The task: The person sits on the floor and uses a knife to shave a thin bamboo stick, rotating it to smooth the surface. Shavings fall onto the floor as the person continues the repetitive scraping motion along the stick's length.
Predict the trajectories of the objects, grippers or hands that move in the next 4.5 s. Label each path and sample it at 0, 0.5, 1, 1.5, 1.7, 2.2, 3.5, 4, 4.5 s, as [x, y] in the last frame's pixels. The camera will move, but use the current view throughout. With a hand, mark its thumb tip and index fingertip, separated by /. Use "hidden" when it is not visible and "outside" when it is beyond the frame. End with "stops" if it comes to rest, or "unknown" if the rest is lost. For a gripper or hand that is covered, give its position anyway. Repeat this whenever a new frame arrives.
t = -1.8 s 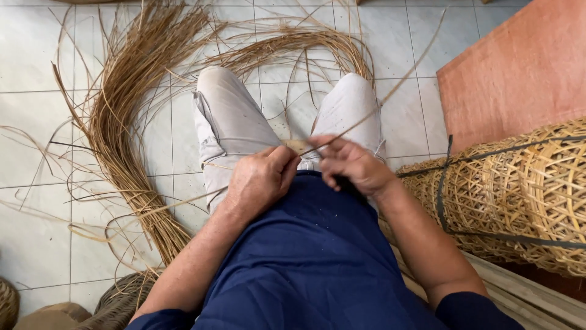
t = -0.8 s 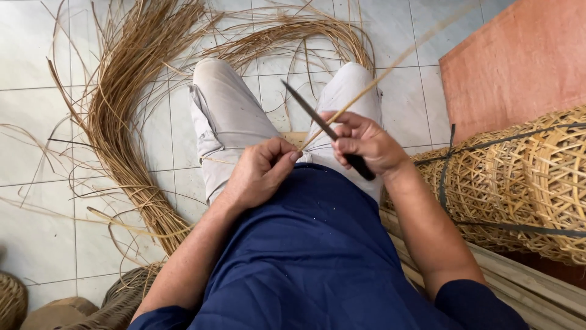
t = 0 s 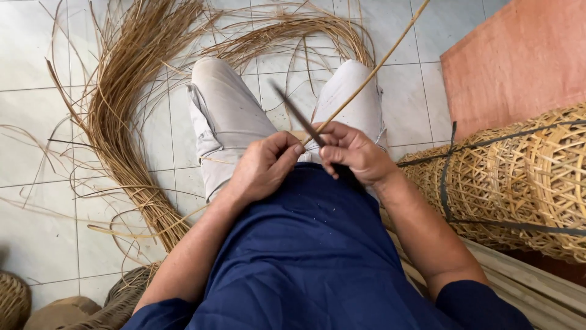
black-handled knife: [316, 137] [356, 135] [343, 140] [310, 139] [309, 133] [297, 141] [288, 147] [288, 148] [287, 141]
left hand: [298, 147]/[301, 153] [294, 150]/[297, 162] [297, 150]/[286, 156] [294, 152]/[300, 146] [296, 149]/[302, 147] [298, 143]/[304, 156] [306, 152]/[302, 158] [299, 153]/[298, 155] [289, 152]/[286, 149]
right hand: [322, 152]/[310, 128] [347, 126]/[337, 94] [338, 137]/[325, 112] [318, 155]/[306, 132] [317, 152]/[305, 123] [304, 157]/[296, 120] [298, 161]/[300, 119] [296, 161]/[289, 122] [294, 155]/[293, 120]

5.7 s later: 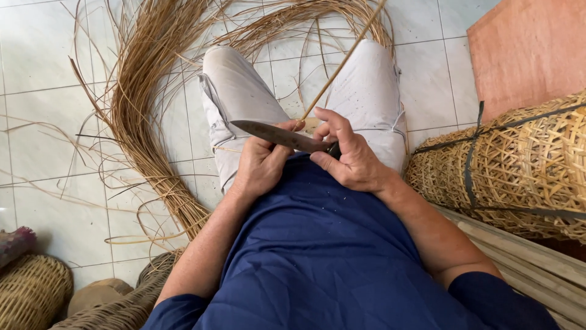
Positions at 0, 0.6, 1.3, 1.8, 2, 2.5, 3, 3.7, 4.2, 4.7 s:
black-handled knife: [295, 140] [323, 108] [301, 130] [322, 108] [314, 122] [323, 106] [337, 112] [361, 118] [330, 132] [383, 109]
long thin bamboo strip: [305, 117] [308, 126] [312, 121] [307, 127] [301, 127] [303, 127] [308, 129] [312, 128] stops
left hand: [295, 136]/[301, 131] [298, 135]/[308, 128] [308, 139]/[317, 138] [299, 137]/[301, 132] [296, 130]/[303, 127] [295, 135]/[305, 133] [299, 136]/[307, 134] [303, 138]/[305, 141] [311, 137]/[309, 137] [310, 142]/[305, 144]
right hand: [313, 154]/[317, 109] [329, 127]/[327, 112] [317, 148]/[306, 106] [328, 128]/[331, 110] [324, 143]/[329, 109] [330, 120]/[322, 96] [340, 126]/[329, 95] [354, 113]/[340, 81] [338, 146]/[320, 117] [377, 93]/[367, 63]

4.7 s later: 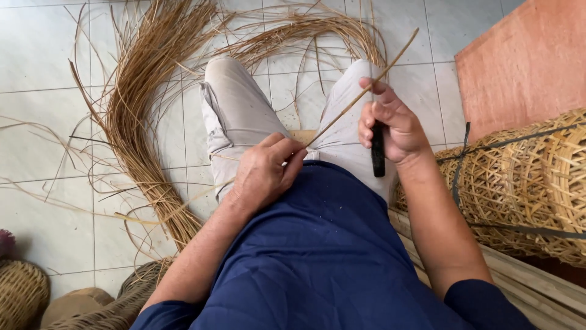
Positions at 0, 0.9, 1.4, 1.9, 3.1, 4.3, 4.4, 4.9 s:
black-handled knife: [376, 124] [308, 147] [366, 120] [343, 136] [309, 147] [345, 139] [312, 146] [365, 122]
left hand: [306, 152]/[302, 153] [303, 143]/[305, 152] [301, 149]/[301, 158] [302, 148]/[298, 151] [302, 147]/[300, 158] [295, 149]/[298, 156] stops
right hand: [371, 108]/[362, 80] [321, 163]/[306, 139] [360, 114]/[348, 83] [344, 134]/[327, 104] [321, 160]/[301, 130] [344, 135]/[327, 105] [319, 161]/[301, 130] [361, 112]/[350, 81]

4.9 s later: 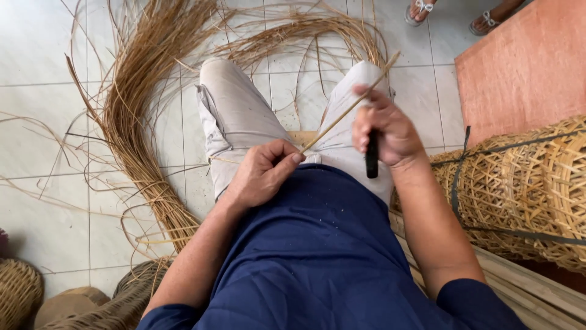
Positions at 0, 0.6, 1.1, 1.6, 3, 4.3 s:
black-handled knife: [370, 126] [319, 151] [354, 139] [387, 115] [322, 139] [300, 138]
long thin bamboo strip: [307, 148] [310, 140] [309, 147] [307, 148] [307, 145] [312, 134]
left hand: [297, 154]/[300, 162] [301, 150]/[300, 154] [304, 155]/[301, 155] [299, 155]/[297, 157] [300, 150]/[304, 154] [308, 145]/[309, 152]
right hand: [366, 117]/[356, 86] [332, 165]/[315, 151] [349, 134]/[333, 111] [386, 97]/[373, 73] [329, 154]/[318, 125] [311, 155]/[305, 122]

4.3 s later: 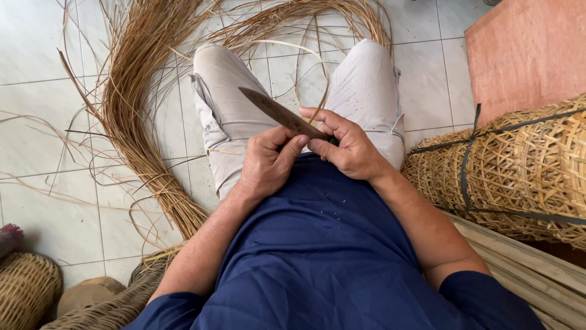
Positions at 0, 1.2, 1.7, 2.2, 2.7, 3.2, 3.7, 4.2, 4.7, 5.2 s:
black-handled knife: [299, 126] [292, 139] [291, 136] [288, 137] [297, 140] [371, 107] [392, 80] [335, 133] [323, 137] [370, 115]
long thin bamboo strip: [310, 121] [308, 128] [305, 128] [302, 127] [306, 132] [305, 133] [299, 133] [307, 134] [311, 137] [306, 136]
left hand: [306, 133]/[308, 141] [305, 144]/[310, 146] [300, 146]/[299, 149] [303, 146]/[310, 139] [304, 137]/[311, 145] [297, 140]/[303, 142] [288, 146]/[288, 155] [298, 143]/[301, 150] [302, 146]/[301, 150] [296, 146]/[295, 149]
right hand: [311, 144]/[303, 109] [303, 153]/[292, 102] [306, 150]/[302, 106] [298, 152]/[287, 106] [310, 156]/[293, 125] [365, 89]/[351, 61] [397, 78]/[377, 53] [337, 137]/[320, 107] [331, 148]/[315, 122] [363, 106]/[348, 76]

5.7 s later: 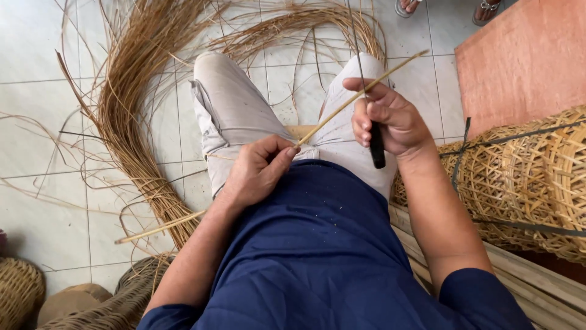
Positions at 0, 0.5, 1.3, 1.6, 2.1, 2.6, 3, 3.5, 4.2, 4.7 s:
black-handled knife: [366, 99] [344, 131] [316, 142] [354, 126] [325, 139] [329, 131] [317, 141] [357, 105] [347, 116] [317, 131]
long thin bamboo strip: [303, 140] [309, 138] [306, 141] [304, 139] [303, 135] [306, 139] [307, 143] [307, 146] [302, 149] [322, 124]
left hand: [292, 149]/[295, 154] [299, 148]/[302, 149] [300, 151]/[292, 150] [296, 151]/[288, 153] [295, 144]/[293, 150] [297, 149]/[300, 151] [300, 151]/[302, 151] [297, 157]/[295, 158] [293, 162]/[290, 160] [318, 132]/[323, 143]
right hand: [366, 111]/[347, 80] [344, 137]/[325, 104] [324, 155]/[309, 131] [347, 123]/[334, 93] [328, 145]/[309, 117] [337, 141]/[322, 115] [324, 153]/[309, 125] [359, 119]/[349, 87] [349, 124]/[338, 102] [320, 145]/[309, 117]

